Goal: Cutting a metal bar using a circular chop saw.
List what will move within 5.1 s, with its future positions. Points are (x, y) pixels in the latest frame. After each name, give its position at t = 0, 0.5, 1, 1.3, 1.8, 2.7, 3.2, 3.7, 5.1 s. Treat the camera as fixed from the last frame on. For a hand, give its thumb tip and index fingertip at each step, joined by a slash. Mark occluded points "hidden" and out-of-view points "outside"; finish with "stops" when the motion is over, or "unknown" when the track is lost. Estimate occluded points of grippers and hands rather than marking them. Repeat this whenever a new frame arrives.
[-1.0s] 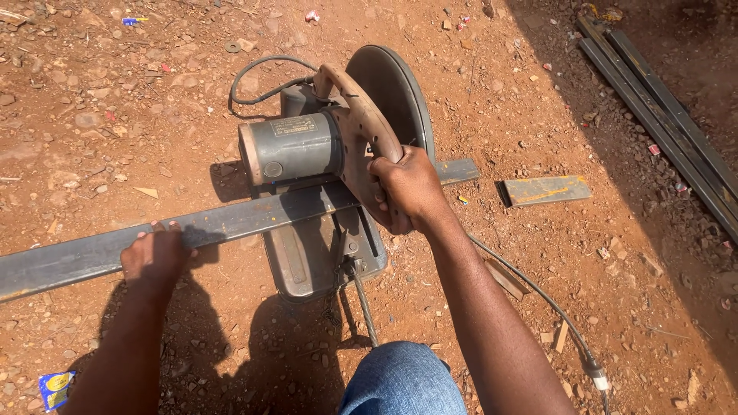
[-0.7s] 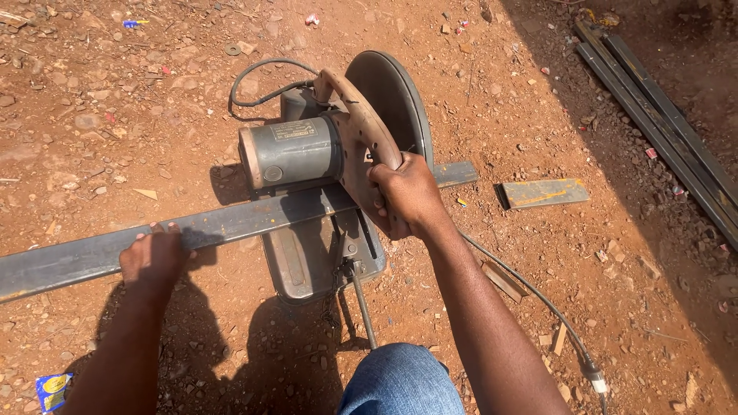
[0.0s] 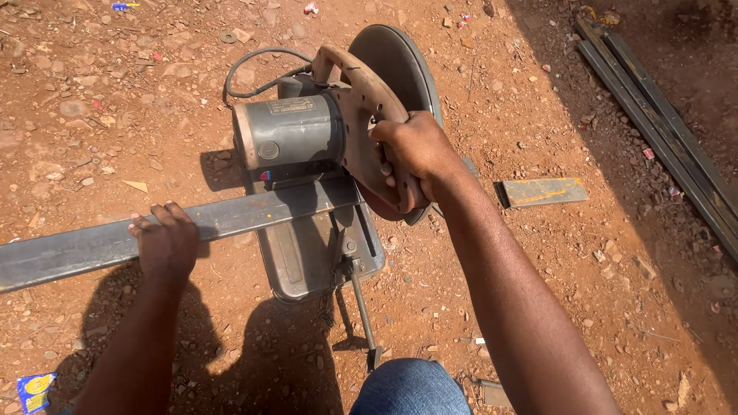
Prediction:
long grey rectangular metal bar: (228, 218) (230, 205) (234, 207) (234, 212) (231, 213) (226, 216) (233, 212) (233, 218) (211, 217)
circular chop saw with orange handle: (349, 130) (351, 126) (348, 132) (344, 131) (345, 129) (336, 108) (341, 106) (341, 117) (354, 122)
left hand: (177, 239)/(169, 207) (192, 218)/(173, 197) (192, 230)/(173, 213) (204, 236)/(193, 212) (198, 226)/(192, 207) (227, 239)/(215, 204) (229, 237)/(215, 198) (226, 232)/(218, 193) (187, 234)/(180, 217)
right hand: (376, 141)/(378, 153) (378, 148)/(382, 165) (375, 153)/(377, 164) (371, 152)/(372, 165) (375, 148)/(377, 158) (368, 89)/(374, 104) (372, 96)/(378, 108) (378, 106)/(380, 116) (391, 122)/(394, 138)

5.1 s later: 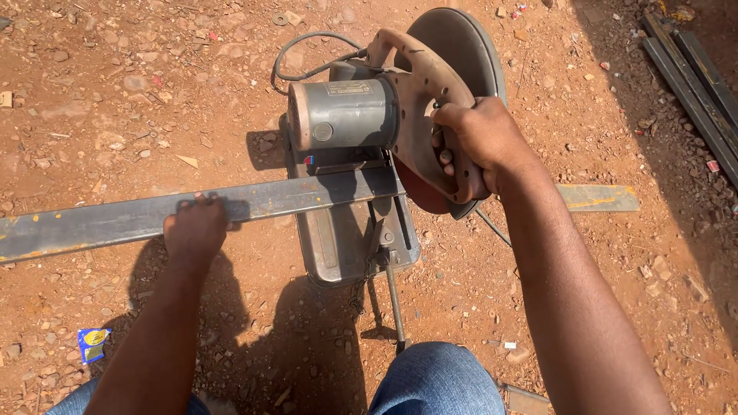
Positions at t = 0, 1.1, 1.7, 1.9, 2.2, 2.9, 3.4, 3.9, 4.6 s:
long grey rectangular metal bar: (242, 203) (266, 191) (272, 189) (273, 188) (274, 187) (279, 192) (284, 175) (303, 175) (301, 185)
circular chop saw with orange handle: (398, 115) (397, 123) (394, 126) (393, 126) (390, 126) (392, 136) (388, 111) (400, 118) (393, 116)
left hand: (219, 219)/(213, 202) (202, 203)/(204, 224) (201, 221)/(192, 209) (198, 216)/(191, 203) (205, 218)/(194, 202) (214, 218)/(207, 198) (214, 190)/(218, 160) (229, 189)/(225, 166) (249, 202)/(232, 186)
right hand: (437, 116)/(438, 134) (418, 139)/(419, 154) (411, 146)/(414, 150) (411, 146)/(413, 152) (408, 148)/(411, 152) (409, 146)/(410, 152) (408, 131)/(410, 145) (415, 134)/(419, 143) (412, 128)/(413, 138)

